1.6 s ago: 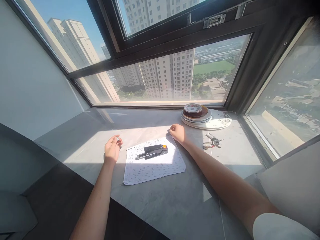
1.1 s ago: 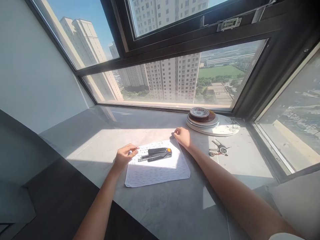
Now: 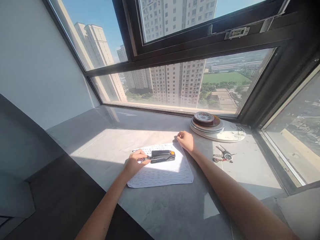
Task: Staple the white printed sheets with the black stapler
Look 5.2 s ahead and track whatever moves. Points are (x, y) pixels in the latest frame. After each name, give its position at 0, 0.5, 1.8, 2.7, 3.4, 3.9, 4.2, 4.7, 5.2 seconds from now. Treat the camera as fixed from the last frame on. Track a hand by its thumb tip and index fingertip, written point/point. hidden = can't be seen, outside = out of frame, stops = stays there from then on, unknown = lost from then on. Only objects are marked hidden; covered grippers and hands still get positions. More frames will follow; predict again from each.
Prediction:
black stapler with orange button: (162, 156) (162, 156) hidden (142, 165) (142, 165) (149, 159) (184, 150) (185, 159) (189, 162)
left hand: (150, 160)/(150, 160) (143, 166)/(142, 156) (123, 158)/(125, 152) (115, 159)/(119, 153) (128, 162)/(131, 155) (135, 168)/(136, 161) stops

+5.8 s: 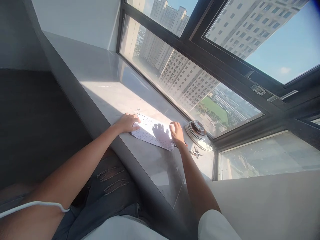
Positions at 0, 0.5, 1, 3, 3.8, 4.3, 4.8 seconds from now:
black stapler with orange button: (179, 143) (176, 139) (173, 135) (148, 122) (149, 121) (151, 121) (152, 121)
left hand: (139, 127)/(139, 123) (139, 127)/(139, 123) (137, 127)/(138, 124) (137, 126)/(139, 116) (145, 113)/(143, 116) (173, 125)/(172, 126) (171, 106)/(174, 108)

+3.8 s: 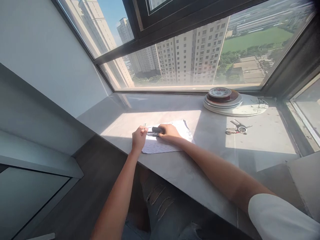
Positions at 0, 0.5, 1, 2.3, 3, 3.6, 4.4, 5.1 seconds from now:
black stapler with orange button: (157, 131) (158, 130) (160, 130) (155, 131) (156, 130) (155, 130) (155, 130) (174, 134)
left hand: (147, 128)/(147, 132) (185, 116)/(186, 118) (167, 103)/(172, 102) (143, 125)/(146, 125) (150, 132)/(149, 130) (145, 128)/(146, 128) (150, 134)/(150, 128) (141, 128)/(141, 129)

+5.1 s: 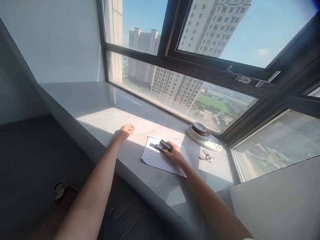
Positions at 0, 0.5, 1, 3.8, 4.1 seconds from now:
black stapler with orange button: (165, 147) (170, 150) (135, 143) (184, 138) (183, 138)
white printed sheets: (165, 158) (165, 158) (165, 158) (157, 149) (156, 148)
left hand: (134, 130)/(134, 131) (128, 135)/(131, 134) (114, 129)/(117, 131) (158, 134)/(164, 136) (157, 133)/(162, 135)
right hand: (164, 150)/(164, 147) (168, 142)/(166, 140) (136, 137)/(134, 132) (182, 139)/(181, 136) (179, 140)/(180, 137)

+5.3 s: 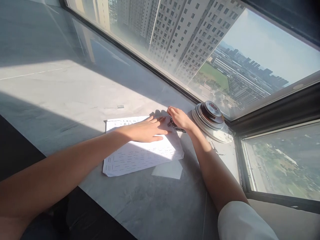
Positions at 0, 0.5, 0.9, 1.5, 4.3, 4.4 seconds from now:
right hand: (169, 108)/(171, 115) (165, 113)/(165, 118) (165, 114)/(165, 117) (168, 111)/(168, 115) (177, 125)/(177, 122) (174, 125)/(175, 121)

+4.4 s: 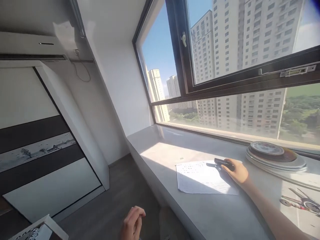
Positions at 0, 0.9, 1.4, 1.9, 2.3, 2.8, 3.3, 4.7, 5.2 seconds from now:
black stapler with orange button: (224, 164) (201, 169) (202, 174) (197, 171) (194, 169) (194, 172) (208, 163) (204, 168) (201, 167)
right hand: (222, 165)/(225, 163) (202, 170)/(200, 167) (208, 175)/(199, 170) unknown

